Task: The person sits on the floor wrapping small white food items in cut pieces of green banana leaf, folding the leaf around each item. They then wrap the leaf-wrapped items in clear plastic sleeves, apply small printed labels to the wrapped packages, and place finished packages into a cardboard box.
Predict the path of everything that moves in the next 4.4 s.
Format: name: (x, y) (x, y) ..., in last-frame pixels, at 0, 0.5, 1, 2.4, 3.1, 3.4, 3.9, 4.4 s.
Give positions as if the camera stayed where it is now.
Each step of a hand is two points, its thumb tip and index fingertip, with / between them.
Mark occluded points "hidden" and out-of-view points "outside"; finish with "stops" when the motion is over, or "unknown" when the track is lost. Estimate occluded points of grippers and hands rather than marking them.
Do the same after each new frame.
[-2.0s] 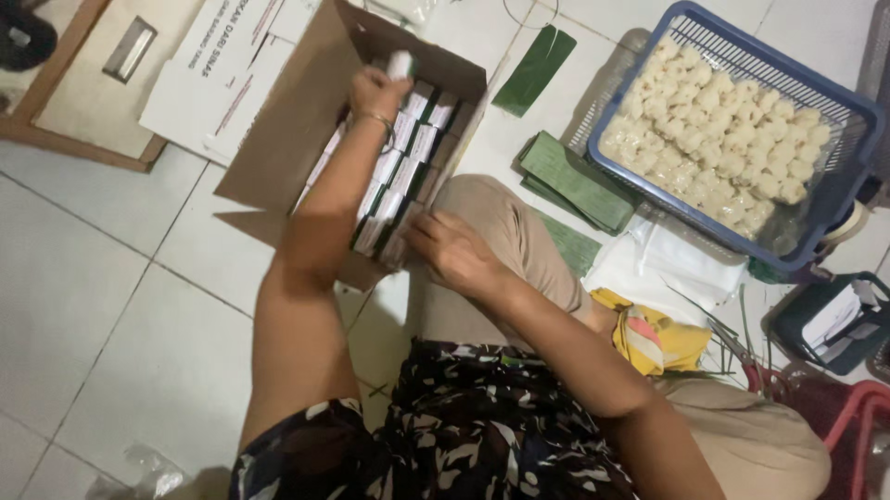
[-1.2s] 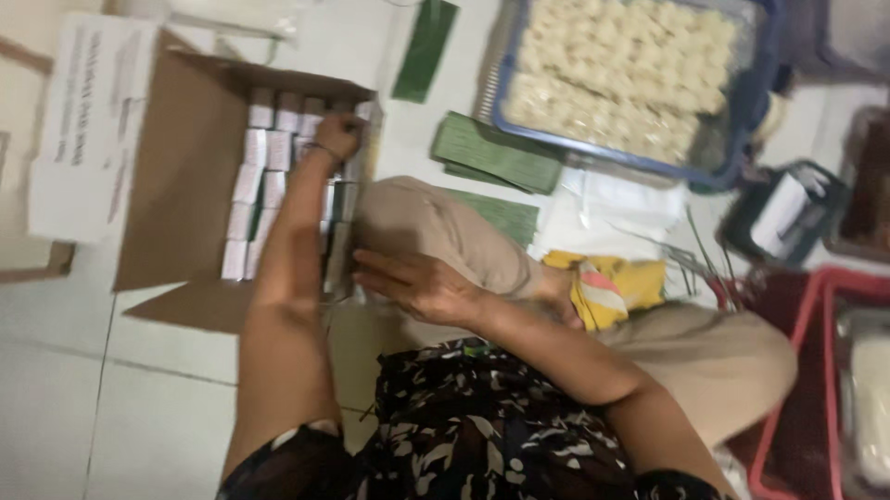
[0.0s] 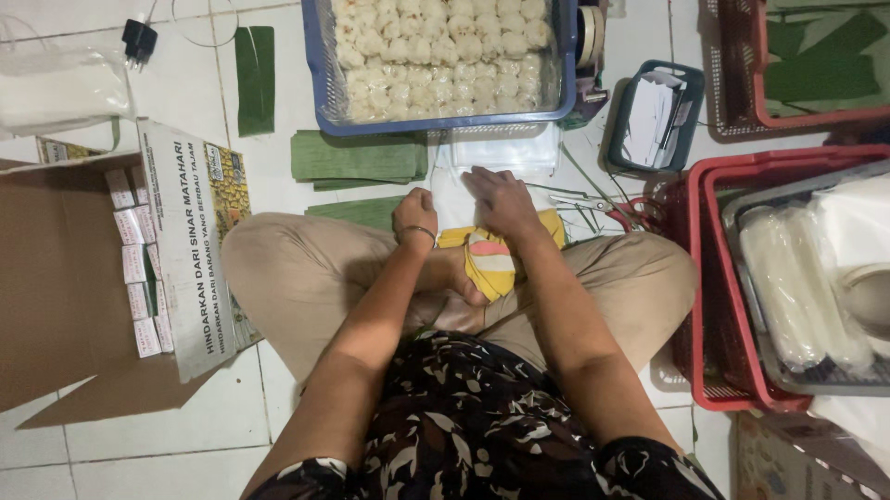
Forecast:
thin clear plastic sheet: (456, 199) (458, 197) (447, 201) (342, 26) (400, 118) (448, 184) (464, 153) (436, 164)
small white rice ball: hidden hidden hidden hidden (408, 116) (458, 180) (438, 184) (419, 182)
left hand: (433, 186)/(431, 187) (429, 191)/(435, 181) (426, 201)/(407, 196) (362, 76)/(366, 70) (418, 113)/(418, 96) (447, 175)/(445, 163) (449, 195)/(429, 135) (434, 190)/(386, 146)
right hand: (475, 204)/(457, 171) (480, 190)/(472, 167) (482, 188)/(475, 167) (473, 224)/(471, 212) (480, 177)/(476, 165) (459, 189)/(466, 156) (464, 207)/(454, 181) (463, 181)/(472, 153)

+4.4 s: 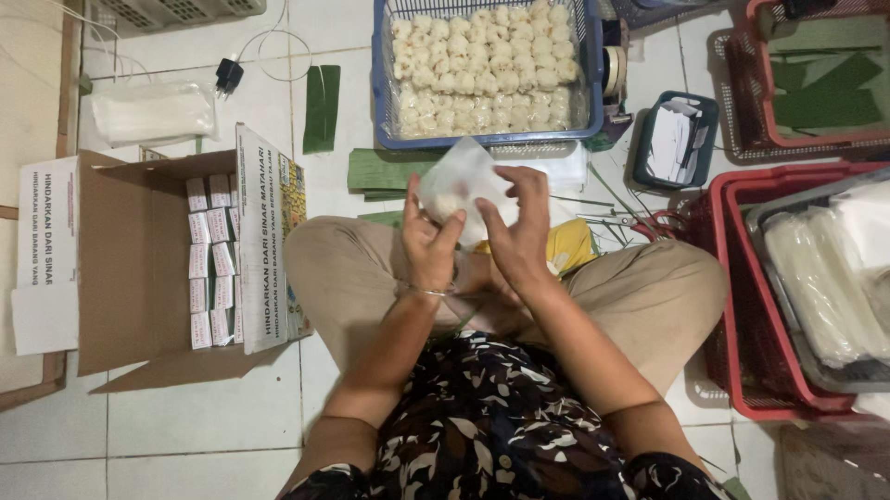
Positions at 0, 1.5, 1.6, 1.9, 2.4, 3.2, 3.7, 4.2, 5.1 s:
thin clear plastic sheet: (463, 187) (479, 221) (483, 224) (487, 230) (495, 221) (462, 218) hidden hidden hidden
small white rice ball: (446, 206) (483, 226) (490, 229) (495, 231) (510, 222) (462, 217) hidden hidden hidden
green banana leaf wrapper: hidden (411, 185) (411, 185) (411, 185) (409, 177) (437, 234) (471, 211) (462, 198) (471, 220)
left hand: (459, 213)/(418, 175) (487, 228)/(474, 211) (473, 221)/(453, 195) (383, 181)/(364, 162) (357, 164)/(352, 166) (415, 192)/(476, 184) (473, 207)/(456, 180) (455, 207)/(430, 171) (475, 230)/(452, 188)
right hand: (486, 204)/(496, 179) (487, 240)/(500, 206) (496, 236)/(498, 214) (501, 227)/(493, 215) (510, 224)/(512, 205) (473, 223)/(477, 207) (478, 219)/(480, 207) (495, 225)/(489, 224) (484, 254)/(483, 224)

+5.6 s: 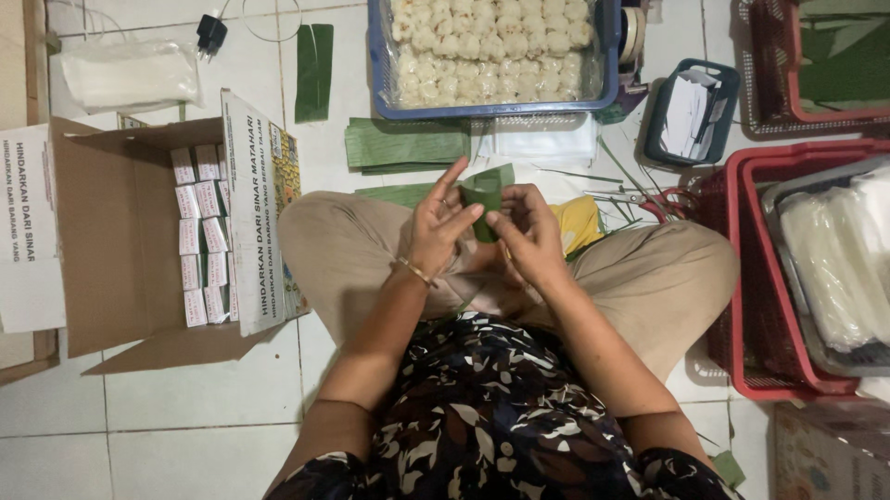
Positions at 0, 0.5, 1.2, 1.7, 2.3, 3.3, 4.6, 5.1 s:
green banana leaf wrapper: (483, 199) (492, 200) (543, 171) (534, 166) (536, 165) (491, 174) (482, 203) (446, 210)
clear plastic sleeve: hidden (537, 142) (537, 142) (533, 140) (524, 141) (521, 150) (491, 195) (468, 190)
left hand: (478, 212)/(465, 162) (489, 198)/(471, 168) (512, 154)/(493, 156) (499, 143)/(496, 136) (483, 142)/(488, 150) (481, 183)/(470, 162) (499, 200)/(477, 154) (452, 203)/(441, 168)
right hand: (489, 214)/(495, 192) (497, 209)/(510, 190) (536, 159)/(551, 140) (522, 166)/(539, 137) (525, 162)/(541, 136) (502, 182)/(515, 167) (503, 202)/(501, 193) (675, 132)/(686, 131)

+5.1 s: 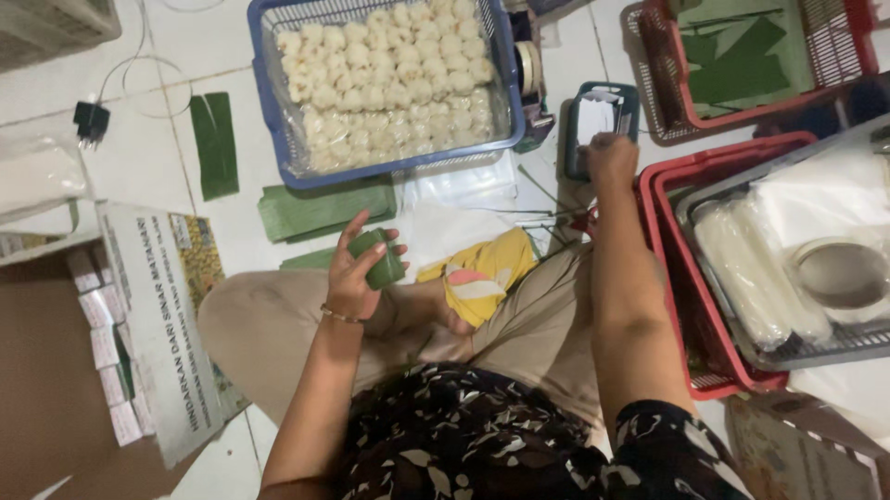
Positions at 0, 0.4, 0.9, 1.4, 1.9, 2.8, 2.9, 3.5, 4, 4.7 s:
green banana leaf wrapper: (375, 258) (403, 250) (389, 232) (378, 247) (369, 236) (429, 238) (436, 232) (444, 215) (440, 206) (417, 238)
clear plastic sleeve: (377, 258) (404, 250) (392, 231) (381, 246) (373, 239) (429, 238) (436, 232) (444, 215) (440, 206) (417, 236)
small printed paper label: hidden (589, 136) (566, 150) (416, 232) (381, 242) hidden hidden hidden hidden (415, 234)
left hand: (382, 249)/(365, 213) (408, 241)/(397, 201) (406, 227)/(373, 186) (399, 243)/(354, 191) (388, 228)/(352, 196) (413, 229)/(410, 223) (419, 223)/(416, 217) (434, 225)/(424, 212) (434, 223)/(423, 210) (426, 241)/(416, 227)
right hand: (587, 138)/(597, 135) (578, 145)/(589, 138) (577, 143)/(576, 134) (420, 221)/(424, 208) (410, 249)/(401, 220) (557, 118)/(559, 108) (563, 100)/(562, 98) (552, 128)/(552, 125) (548, 130)/(552, 124) (434, 233)/(433, 211)

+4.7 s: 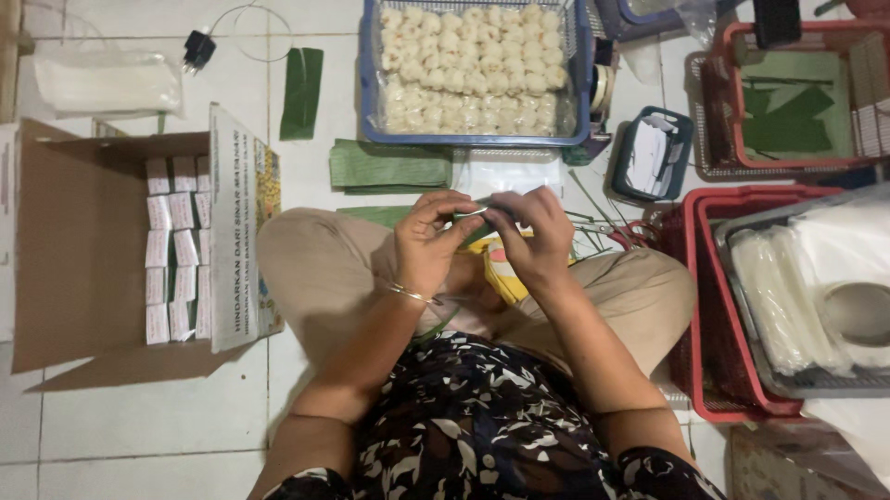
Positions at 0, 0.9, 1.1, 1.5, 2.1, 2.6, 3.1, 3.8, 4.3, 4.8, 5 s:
green banana leaf wrapper: (473, 215) (162, 145) (193, 170) hidden hidden hidden hidden hidden hidden hidden hidden
clear plastic sleeve: (473, 214) (159, 144) (193, 170) hidden hidden hidden hidden hidden hidden hidden hidden
small printed paper label: (471, 211) (151, 143) (190, 169) hidden hidden hidden hidden hidden hidden hidden hidden
thin clear plastic sheet: hidden hidden hidden hidden hidden (495, 217) (495, 217) (495, 217) (488, 217) (493, 199) (486, 214)
left hand: (478, 222)/(474, 205) (180, 156)/(143, 157) (218, 175)/(186, 177) (241, 162)/(254, 172) (206, 128)/(184, 124) (481, 215)/(460, 204) (478, 207)/(466, 200) (477, 206)/(447, 191) (473, 199)/(457, 194) (465, 200)/(471, 197) (469, 199)/(469, 200)
right hand: (489, 214)/(496, 191) (397, 245)/(390, 202) (399, 272)/(391, 241) (412, 292)/(404, 265) (548, 209)/(558, 187) (517, 220)/(525, 216) (505, 213)/(512, 208) (503, 209)/(509, 206) (495, 213)/(503, 206) (498, 207)/(503, 177) (487, 219)/(484, 212)

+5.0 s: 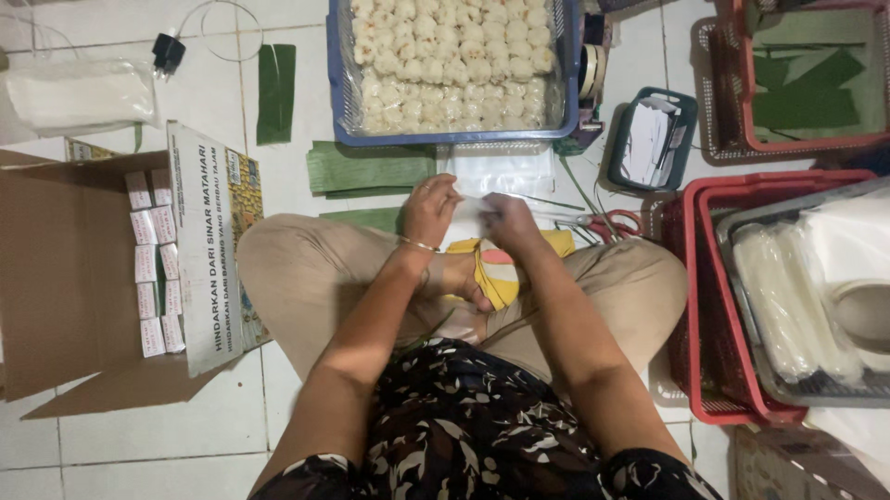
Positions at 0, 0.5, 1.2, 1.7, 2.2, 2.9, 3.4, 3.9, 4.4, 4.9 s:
thin clear plastic sheet: (470, 211) (430, 193) outside (361, 42) (365, 49) (459, 190) (460, 227) (469, 244) (454, 200) (437, 202)
small white rice ball: hidden hidden hidden hidden hidden (461, 180) (472, 220) (451, 217) (432, 211) (434, 211)
left hand: (457, 192)/(456, 193) (406, 185)/(391, 177) (351, 19)/outside (392, 93)/(399, 68) (410, 108)/(399, 81) (445, 164)/(452, 156) (440, 197)/(430, 198) (448, 223)/(441, 160) (451, 215)/(402, 156) (458, 212)/(451, 176)
right hand: (476, 212)/(473, 204) (528, 182)/(535, 183) (526, 194)/(537, 193) (521, 203)/(532, 203) (518, 198)/(527, 201) (466, 217)/(491, 173) (470, 244)/(480, 208) (472, 239)/(469, 211) (466, 209)/(483, 189) (458, 234)/(464, 199)

